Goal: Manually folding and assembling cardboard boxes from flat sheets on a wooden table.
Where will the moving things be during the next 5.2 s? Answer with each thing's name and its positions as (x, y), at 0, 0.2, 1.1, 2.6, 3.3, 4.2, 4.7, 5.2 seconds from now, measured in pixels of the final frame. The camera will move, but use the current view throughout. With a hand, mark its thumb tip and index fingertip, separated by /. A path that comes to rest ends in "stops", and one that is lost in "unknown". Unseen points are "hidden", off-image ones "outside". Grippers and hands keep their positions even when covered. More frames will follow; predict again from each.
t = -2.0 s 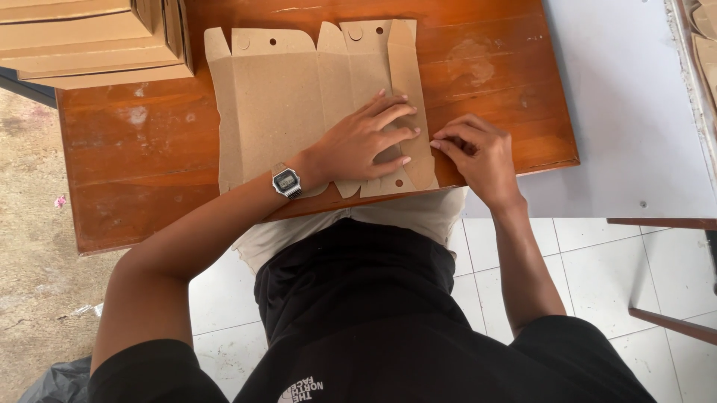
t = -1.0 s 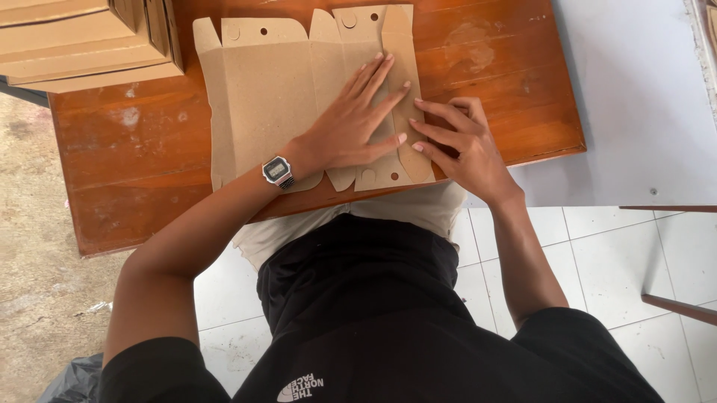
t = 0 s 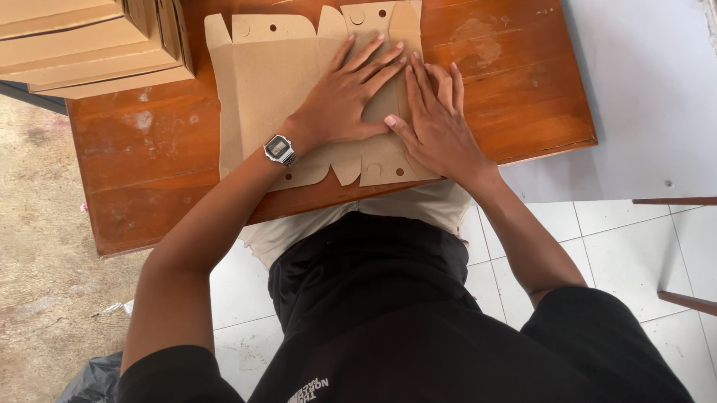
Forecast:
right hand: (385, 119)/(408, 65) (382, 114)/(408, 59) (380, 83)/(428, 23) (414, 58)/(441, 62) (418, 76)/(444, 80) (424, 108)/(449, 113) (425, 119)/(451, 126) (428, 133)/(451, 141)

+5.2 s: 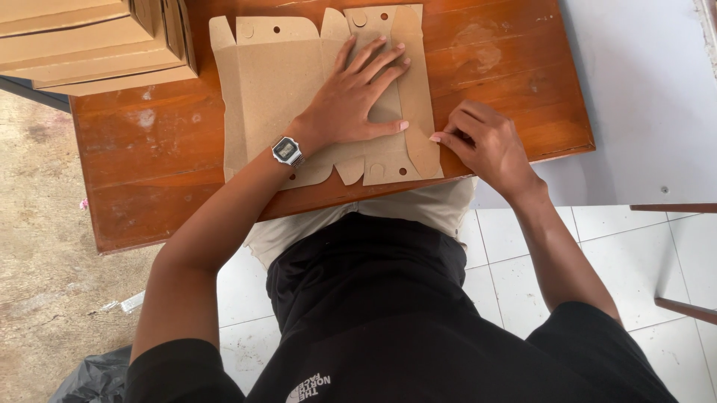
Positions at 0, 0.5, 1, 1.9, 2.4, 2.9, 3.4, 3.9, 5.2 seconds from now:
brown die-cut cardboard box blank: (325, 98) (328, 101) (328, 108) (309, 118) (319, 106) (320, 102) (317, 103) stops
left hand: (407, 125)/(406, 65) (365, 120)/(352, 85) (348, 82)/(364, 78) (346, 106)/(356, 83) (356, 103)/(359, 76) (360, 85)/(356, 71) (359, 85)/(356, 71) (357, 84)/(362, 63) (355, 86)/(361, 62)
right hand: (432, 133)/(454, 142) (452, 109)/(437, 105) (464, 124)/(411, 91) (336, 160)/(320, 132) (370, 56)/(366, 47) (371, 36)/(378, 33) (370, 64)/(384, 65) (371, 82)/(384, 79) (372, 147)/(391, 141)

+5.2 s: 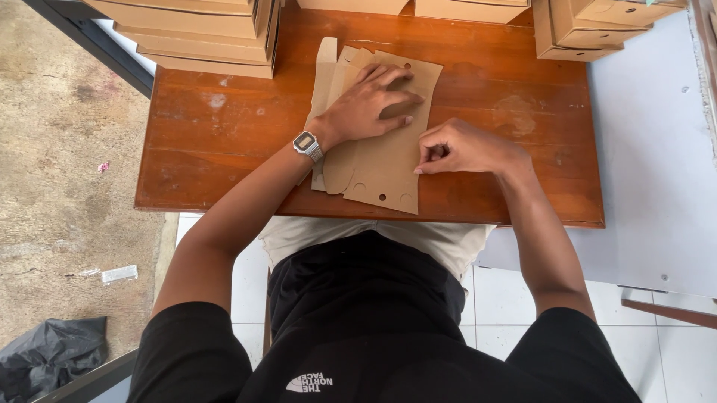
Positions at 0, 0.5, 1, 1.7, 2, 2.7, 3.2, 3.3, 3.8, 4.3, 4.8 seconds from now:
brown die-cut cardboard box blank: (372, 129) (370, 122) (380, 117) (349, 128) (329, 134) (352, 142) (339, 140) (346, 134) (357, 132) stops
left hand: (411, 120)/(421, 102) (404, 86)/(402, 58) (374, 45)/(372, 31) (372, 59)/(342, 23) (371, 64)/(341, 44) (396, 82)/(374, 63) (379, 100)/(386, 87) (396, 116)/(393, 99) (407, 138)/(412, 104) (407, 139)/(410, 107) (403, 131)/(413, 104)
right hand: (414, 174)/(432, 173) (421, 146)/(435, 147) (422, 107)/(438, 111) (398, 140)/(395, 99) (385, 172)/(368, 114) (399, 168)/(390, 120) (384, 169)/(366, 130) (388, 159)/(385, 125) (422, 90)/(428, 90) (426, 99)/(431, 101) (414, 125)/(429, 128)

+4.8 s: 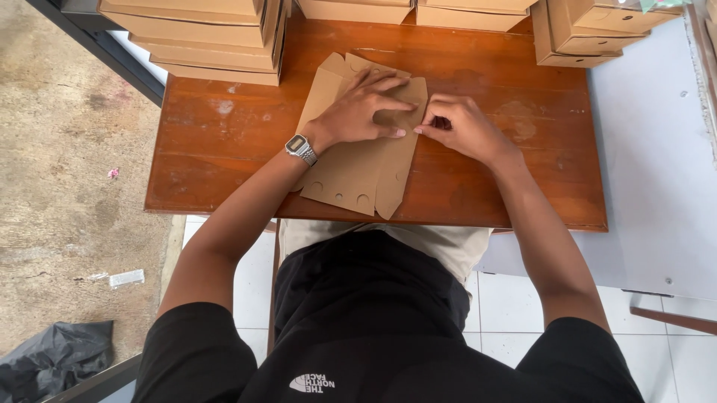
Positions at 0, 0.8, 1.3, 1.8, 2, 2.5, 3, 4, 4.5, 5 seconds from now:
brown die-cut cardboard box blank: (361, 135) (361, 135) (360, 136) (361, 137) (362, 136) (360, 130) (391, 130) (392, 145) (381, 158) (372, 160)
left hand: (405, 137)/(414, 110) (404, 137)/(415, 112) (405, 137)/(414, 113) (405, 136)/(414, 113) (404, 136)/(415, 112) (370, 128)/(304, 88) (382, 171)/(364, 69) (355, 213)/(380, 151) (361, 166)/(379, 138) (440, 169)/(450, 117)
right hand: (415, 131)/(429, 133) (407, 163)/(429, 163) (401, 183)/(421, 181) (398, 193)/(425, 184) (396, 201)/(422, 187) (421, 119)/(436, 132) (463, 83)/(458, 112) (503, 70)/(503, 80) (475, 118)/(471, 113) (457, 130)/(450, 126)

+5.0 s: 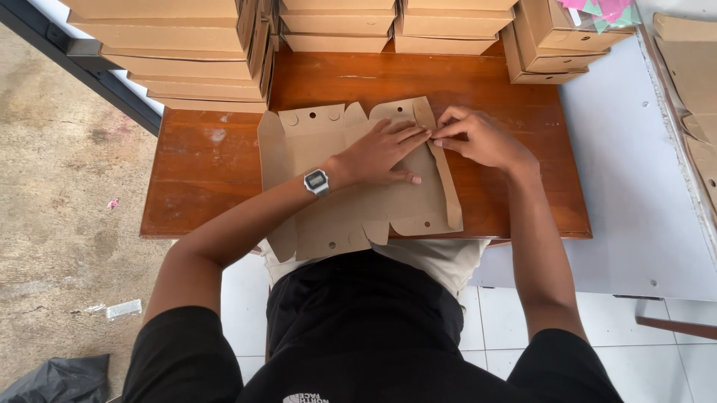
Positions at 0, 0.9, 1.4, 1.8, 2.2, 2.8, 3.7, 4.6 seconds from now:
brown die-cut cardboard box blank: (358, 177) (356, 178) (358, 178) (357, 177) (358, 178) (358, 176) (357, 177) (382, 185)
left hand: (423, 182)/(430, 133) (419, 172)/(427, 147) (419, 172)/(430, 148) (419, 172)/(430, 147) (419, 173)/(431, 149) (419, 173)/(434, 155) (418, 173)/(433, 155) (400, 131)/(385, 125)
right hand: (436, 145)/(429, 142) (433, 116)/(436, 112) (440, 130)/(443, 129) (442, 141)/(447, 140) (446, 151)/(453, 152) (450, 168)/(457, 168) (457, 201)/(462, 200) (440, 90)/(441, 102)

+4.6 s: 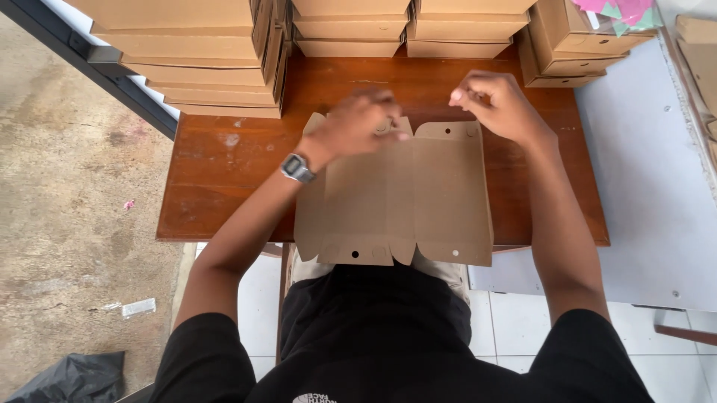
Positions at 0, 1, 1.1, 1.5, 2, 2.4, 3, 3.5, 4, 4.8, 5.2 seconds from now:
left hand: (410, 136)/(396, 131) (413, 161)/(418, 138) (412, 154)/(416, 133) (409, 150)/(414, 125) (412, 151)/(415, 126) (412, 150)/(415, 124) (412, 150)/(416, 125) (414, 150)/(417, 123) (413, 151)/(416, 126) (405, 141)/(399, 114) (410, 151)/(410, 129)
right hand: (452, 96)/(452, 107) (443, 112)/(450, 113) (444, 102)/(450, 111) (422, 112)/(417, 115) (426, 103)/(428, 102) (425, 107)/(428, 105) (425, 113)/(432, 114) (425, 123)/(432, 124) (426, 104)/(437, 108) (445, 103)/(439, 115) (423, 133)/(423, 133)

